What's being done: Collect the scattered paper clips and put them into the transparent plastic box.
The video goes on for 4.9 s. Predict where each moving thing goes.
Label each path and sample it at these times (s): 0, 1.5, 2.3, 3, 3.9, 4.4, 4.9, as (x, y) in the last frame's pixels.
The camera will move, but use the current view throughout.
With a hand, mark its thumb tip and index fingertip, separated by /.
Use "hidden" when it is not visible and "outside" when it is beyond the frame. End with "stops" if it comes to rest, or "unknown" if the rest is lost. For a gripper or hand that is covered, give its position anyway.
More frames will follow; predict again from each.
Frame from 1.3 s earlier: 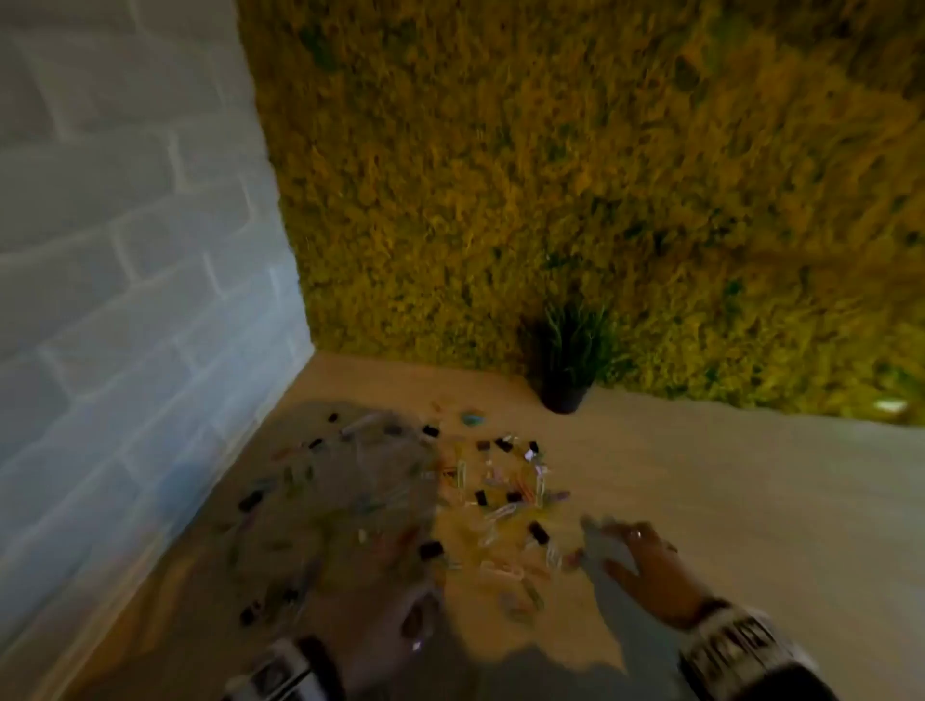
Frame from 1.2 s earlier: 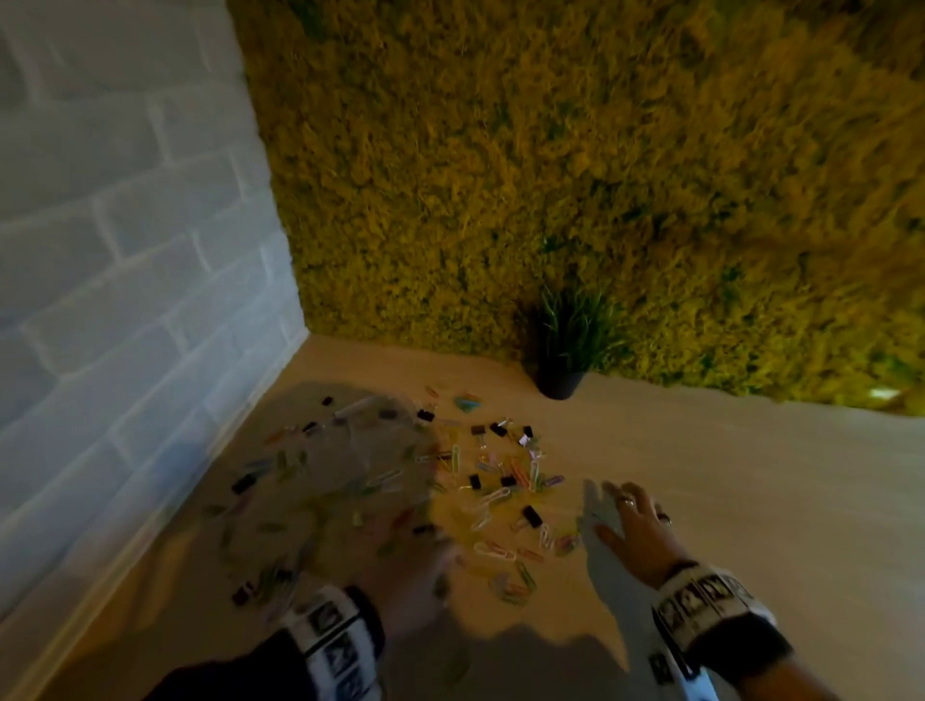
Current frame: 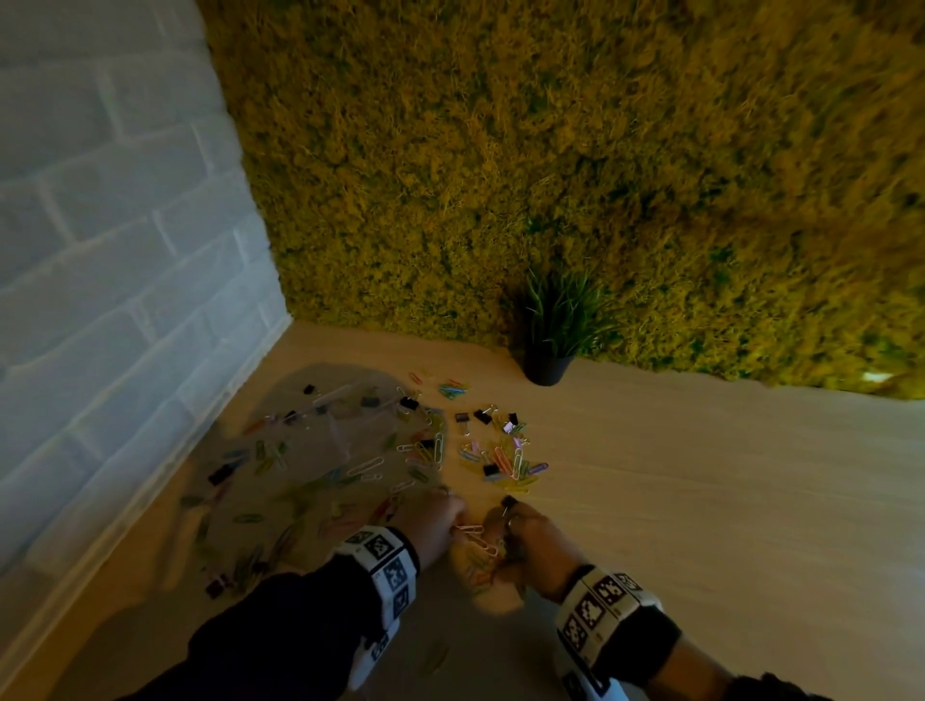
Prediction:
transparent plastic box: (351, 415) (336, 402) (235, 326) (305, 345) (343, 375) (348, 384) (348, 384)
left hand: (461, 524)/(470, 506) (361, 410)/(330, 366) (222, 355)/(200, 315) (290, 365)/(281, 325) (325, 391)/(324, 352) (370, 523)/(378, 477) (363, 492)/(360, 507)
right hand: (497, 576)/(482, 534) (367, 391)/(359, 385) (328, 399)/(341, 398) (366, 438)/(365, 421) (403, 457)/(390, 444) (432, 494)/(420, 467) (435, 486)/(427, 489)

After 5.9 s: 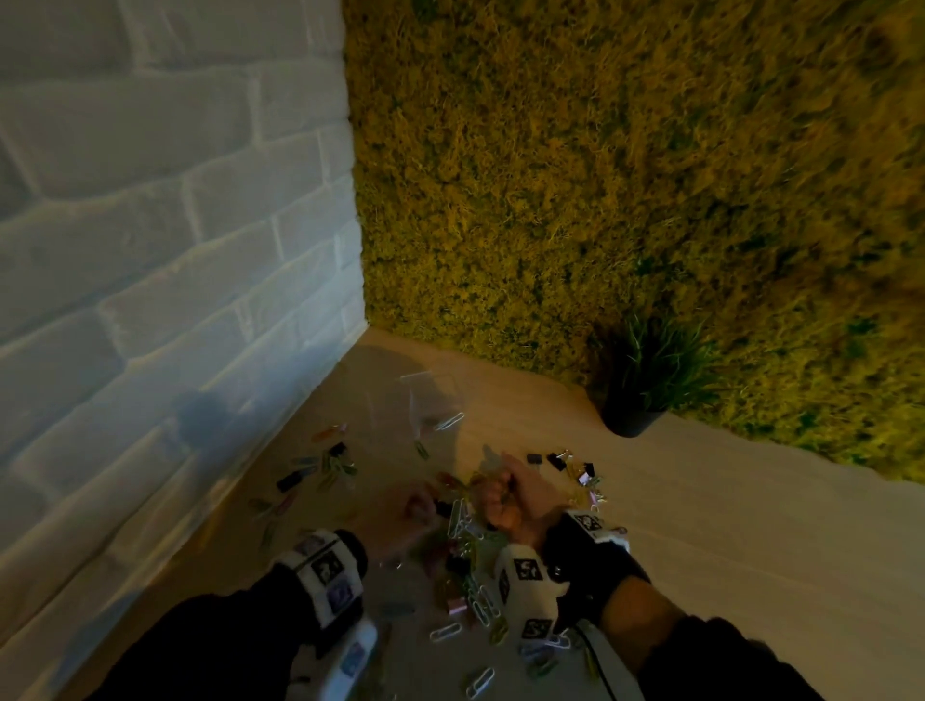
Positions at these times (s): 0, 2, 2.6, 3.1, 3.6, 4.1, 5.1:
bunch of colored paper clips: (499, 489) (505, 389) (446, 427) stops
left hand: (433, 508)/(430, 517) (427, 346)/(441, 360) (419, 415)/(413, 368) (459, 508)/(453, 458) (433, 534)/(448, 506) (432, 519)/(436, 524) (429, 554)/(425, 525)
right hand: (498, 450)/(504, 477) (514, 380)/(496, 372) (480, 364)/(461, 368) (479, 499)/(475, 480) (497, 528)/(486, 517) (517, 529)/(502, 529) (505, 491)/(506, 482)

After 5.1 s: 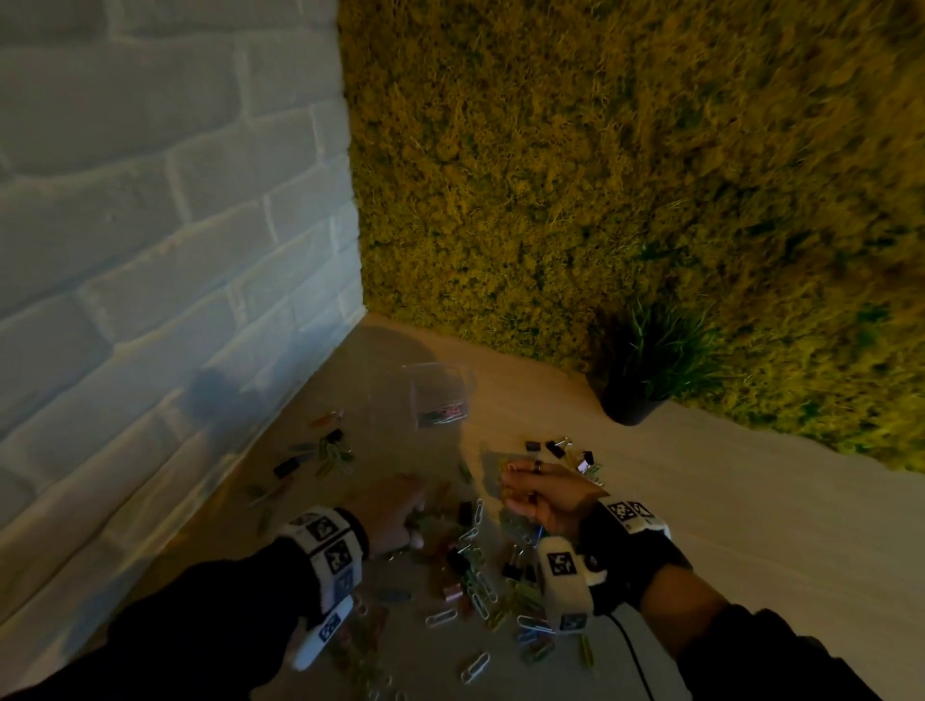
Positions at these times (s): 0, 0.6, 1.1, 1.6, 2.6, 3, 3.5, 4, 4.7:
bunch of colored paper clips: (509, 484) (455, 371) hidden hidden hidden hidden hidden hidden hidden
left hand: (426, 540)/(422, 512) (427, 503)/(423, 497) (425, 348)/(418, 372) (429, 375)/(435, 374) (360, 390)/(366, 365) (329, 508)/(364, 461) (291, 462)/(316, 437) (256, 522)/(298, 493) (274, 563)/(281, 507)
right hand: (503, 479)/(504, 470) (462, 369)/(452, 375) (458, 410)/(455, 363) (468, 415)/(468, 375) (442, 404)/(446, 408) (418, 492)/(414, 475) (348, 470)/(328, 440) (370, 513)/(358, 495) (367, 505)/(357, 493)

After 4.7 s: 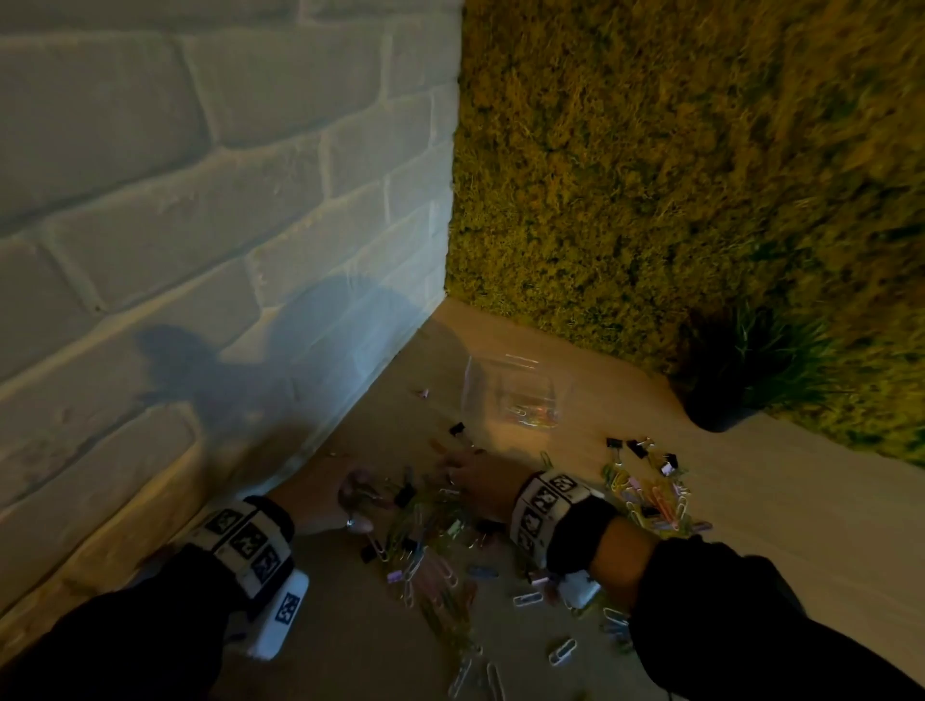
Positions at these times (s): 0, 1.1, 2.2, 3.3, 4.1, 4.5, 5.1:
bunch of colored paper clips: hidden (475, 471) (579, 428) (569, 388) hidden hidden hidden
left hand: (373, 527)/(375, 476) (419, 521)/(410, 508) (468, 400)/(474, 400) (502, 396)/(521, 356) (382, 571)/(394, 501) (410, 561)/(421, 495) (424, 543)/(433, 528)
right hand: (456, 483)/(443, 471) (471, 476)/(467, 467) (569, 412)/(571, 410) (580, 376)/(576, 374) (509, 499)/(495, 473) (520, 561)/(515, 504) (512, 535)/(501, 496)

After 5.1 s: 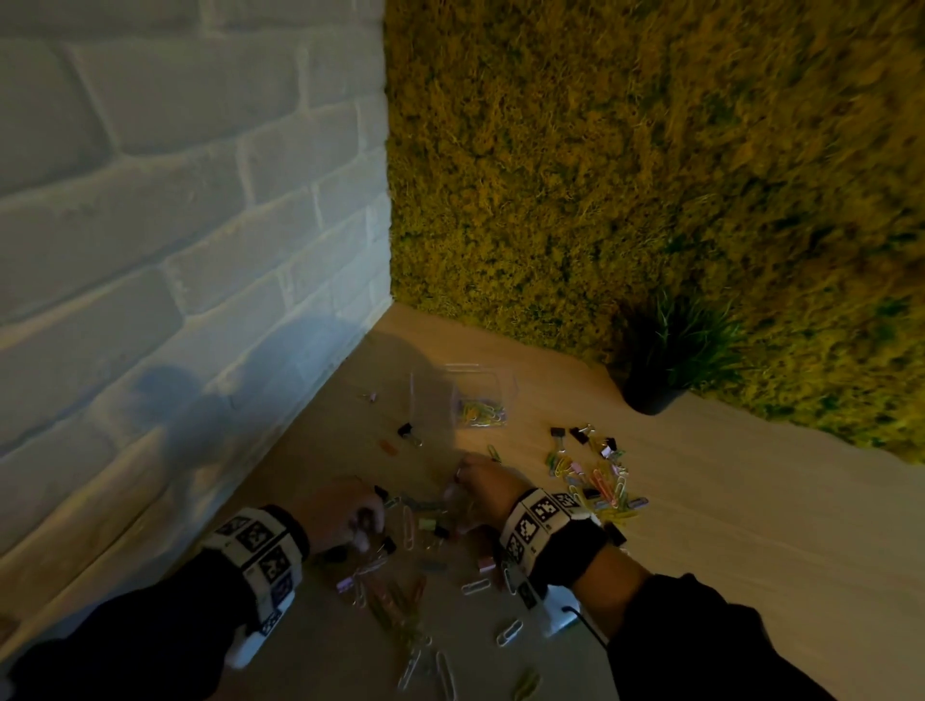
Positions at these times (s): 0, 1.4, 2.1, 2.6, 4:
bunch of colored paper clips: (364, 520) (332, 469) (306, 532) (302, 520) hidden
left hand: (372, 542)/(382, 527) (368, 438)/(355, 459) (316, 557)/(314, 522) (284, 561)/(329, 502) (306, 499)/(292, 531)
right hand: (460, 527)/(450, 490) (464, 492)/(464, 476) (432, 461)/(436, 475) (371, 566)/(397, 569) (412, 678)/(396, 635)

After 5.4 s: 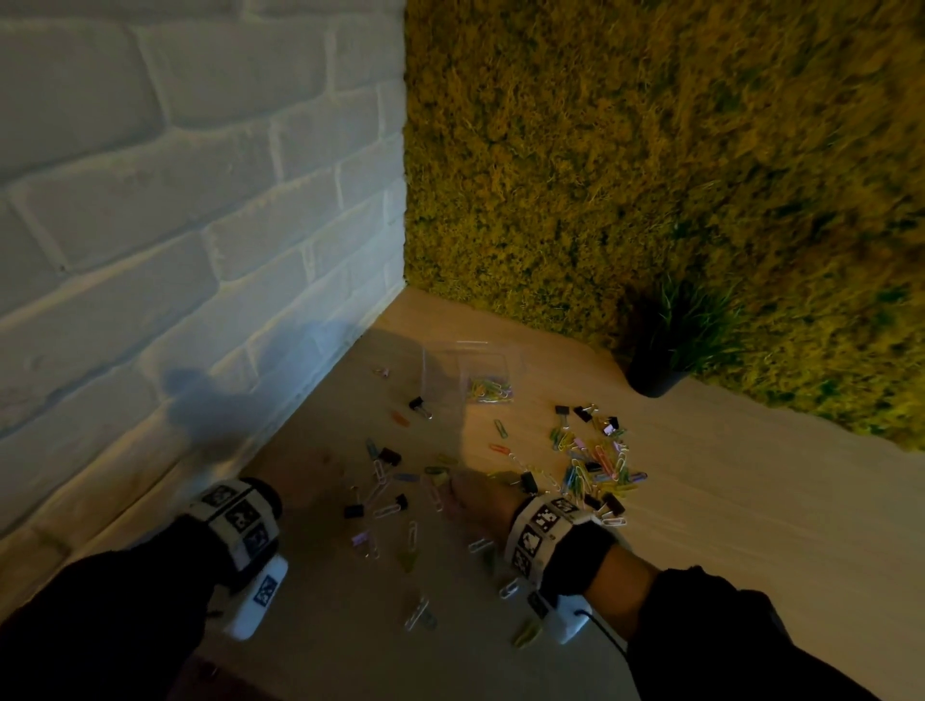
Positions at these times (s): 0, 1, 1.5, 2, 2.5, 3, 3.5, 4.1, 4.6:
bunch of colored paper clips: hidden (508, 516) (490, 527) (514, 437) (535, 357) hidden hidden hidden hidden
left hand: (335, 458)/(329, 476) (421, 544)/(427, 520) (447, 530)/(442, 515) (458, 404)/(459, 409) (470, 327)/(479, 344) (455, 328)/(467, 346) (412, 381)/(396, 359) (471, 473)/(470, 435) (490, 471)/(528, 454)
right hand: (440, 496)/(441, 513) (506, 489)/(502, 491) (486, 544)/(486, 524) (497, 526)/(519, 529) (539, 342)/(536, 344) (538, 317)/(534, 330) (584, 433)/(587, 421) (550, 449)/(543, 432) (554, 499)/(555, 474)

